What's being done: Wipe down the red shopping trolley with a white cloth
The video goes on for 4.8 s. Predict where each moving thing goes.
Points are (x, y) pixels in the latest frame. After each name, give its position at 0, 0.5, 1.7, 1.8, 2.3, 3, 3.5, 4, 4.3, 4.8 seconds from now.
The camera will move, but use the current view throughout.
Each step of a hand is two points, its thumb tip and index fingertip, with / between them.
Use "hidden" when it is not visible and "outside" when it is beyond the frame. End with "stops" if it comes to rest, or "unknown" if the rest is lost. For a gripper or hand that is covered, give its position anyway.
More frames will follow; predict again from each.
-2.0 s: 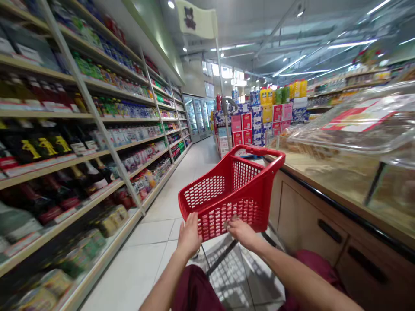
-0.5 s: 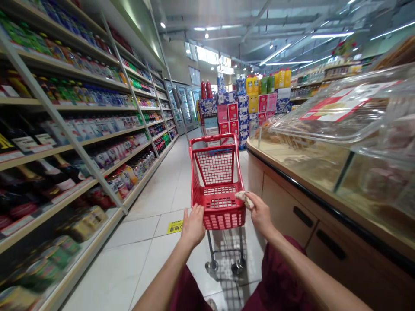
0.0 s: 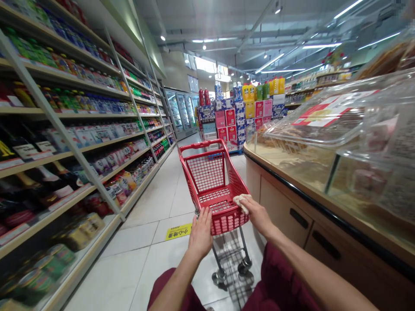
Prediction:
white cloth: (241, 202) (219, 211) (243, 208) (242, 218) (240, 237) (239, 203) (241, 203) (239, 202) (236, 203) (240, 201)
left hand: (207, 234)/(211, 211) (204, 235)/(206, 212) (199, 241)/(203, 216) (199, 241)/(203, 216) (199, 241)/(206, 215) (206, 241)/(209, 213) (207, 241)/(211, 214) (207, 239)/(210, 213) (203, 242)/(209, 214) (210, 243)/(211, 214)
right hand: (242, 209)/(234, 203) (230, 220)/(222, 214) (250, 216)/(242, 208) (248, 221)/(239, 215) (242, 233)/(234, 227) (238, 208)/(231, 205) (245, 209)/(238, 204) (240, 208)/(232, 201) (236, 207)/(231, 204) (241, 209)/(233, 202)

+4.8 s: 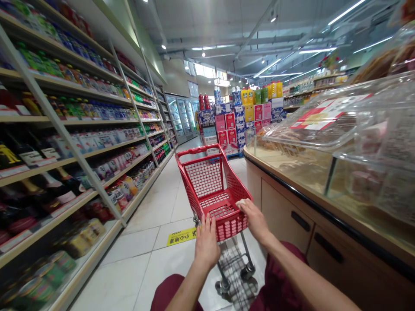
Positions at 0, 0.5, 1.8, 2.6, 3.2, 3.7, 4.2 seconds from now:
white cloth: (241, 204) (221, 214) (225, 212) (222, 214) (239, 206) (223, 215) (234, 207)
right hand: (243, 213)/(235, 205) (231, 223)/(221, 214) (236, 221)/(226, 212) (235, 223)/(223, 214) (242, 218)/(234, 207) (234, 223)/(223, 214) (240, 216)/(231, 206)

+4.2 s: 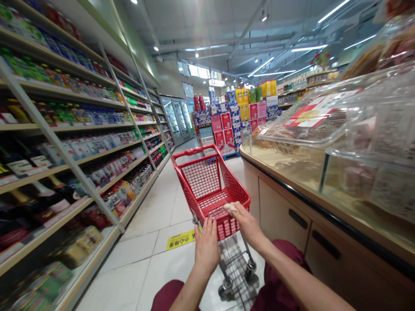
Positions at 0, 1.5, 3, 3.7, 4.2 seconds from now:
red shopping trolley: (212, 196) (208, 203) (189, 218) (191, 218) hidden
white cloth: (230, 208) (244, 204) (233, 206) (242, 202) (226, 208)
left hand: (214, 245)/(215, 220) (230, 232)/(231, 226) (213, 234)/(210, 210) (203, 232)/(199, 210) unknown
right hand: (237, 217)/(227, 208) (251, 206)/(243, 200) (241, 217)/(231, 206) (248, 209)/(240, 201) (240, 211)/(228, 204)

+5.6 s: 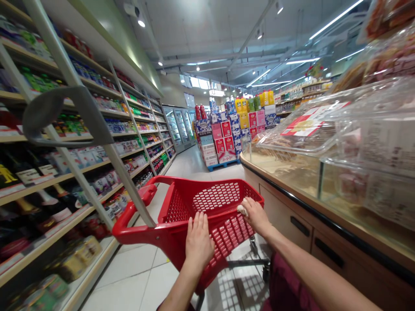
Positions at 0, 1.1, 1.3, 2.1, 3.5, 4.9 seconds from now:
white cloth: (243, 209) (244, 207) (239, 209) (249, 200) (224, 215) (175, 223)
left hand: (210, 237)/(206, 215) (213, 240)/(210, 217) (213, 240)/(209, 217) (207, 239)/(203, 218) (211, 241)/(206, 218) (150, 251)/(148, 224)
right hand: (245, 215)/(239, 206) (250, 202)/(245, 197) (246, 208)/(240, 204) (257, 202)/(251, 202) (240, 218)/(227, 211) (189, 229)/(174, 220)

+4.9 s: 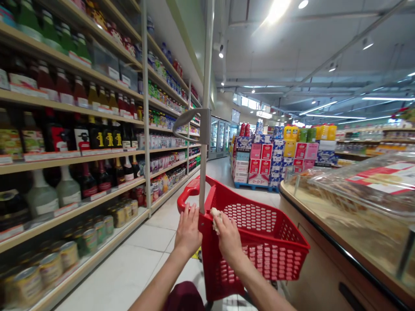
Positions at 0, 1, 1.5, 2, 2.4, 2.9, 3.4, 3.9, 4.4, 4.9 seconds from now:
red shopping trolley: (239, 238) (243, 228) (238, 230) (236, 230) (234, 229) (236, 232) stops
white cloth: (216, 218) (251, 225) (284, 233) (299, 239) (303, 242) (293, 262) (267, 265) (259, 230) (247, 239) (225, 264)
left hand: (195, 230)/(198, 208) (222, 241)/(226, 220) (229, 246)/(233, 224) (228, 246)/(230, 223) (228, 245)/(230, 223) (228, 246)/(230, 223) (229, 248)/(231, 224) (230, 248)/(231, 224) (229, 250)/(233, 227) (192, 224)/(194, 205)
right hand: (226, 230)/(216, 215) (261, 241)/(250, 229) (289, 246)/(279, 232) (309, 259)/(299, 243) (314, 265)/(304, 246) (302, 278)/(288, 259) (280, 271)/(267, 257) (267, 253)/(260, 240) (251, 254)/(244, 244) (229, 256)/(222, 250)

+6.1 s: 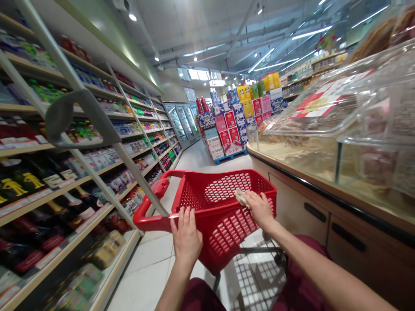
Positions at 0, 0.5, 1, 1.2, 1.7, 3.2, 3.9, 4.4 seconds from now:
white cloth: (241, 198) (266, 190) (255, 192) (255, 192) (271, 188) (267, 190) (254, 195) (256, 194)
left hand: (195, 230)/(194, 210) (207, 230)/(203, 209) (213, 231)/(206, 209) stops
right hand: (248, 203)/(237, 196) (270, 196)/(262, 188) (265, 199)/(254, 190) (265, 199)/(253, 192) (275, 197)/(266, 188) (272, 199)/(261, 190) (262, 196)/(252, 191) (268, 198)/(257, 192)

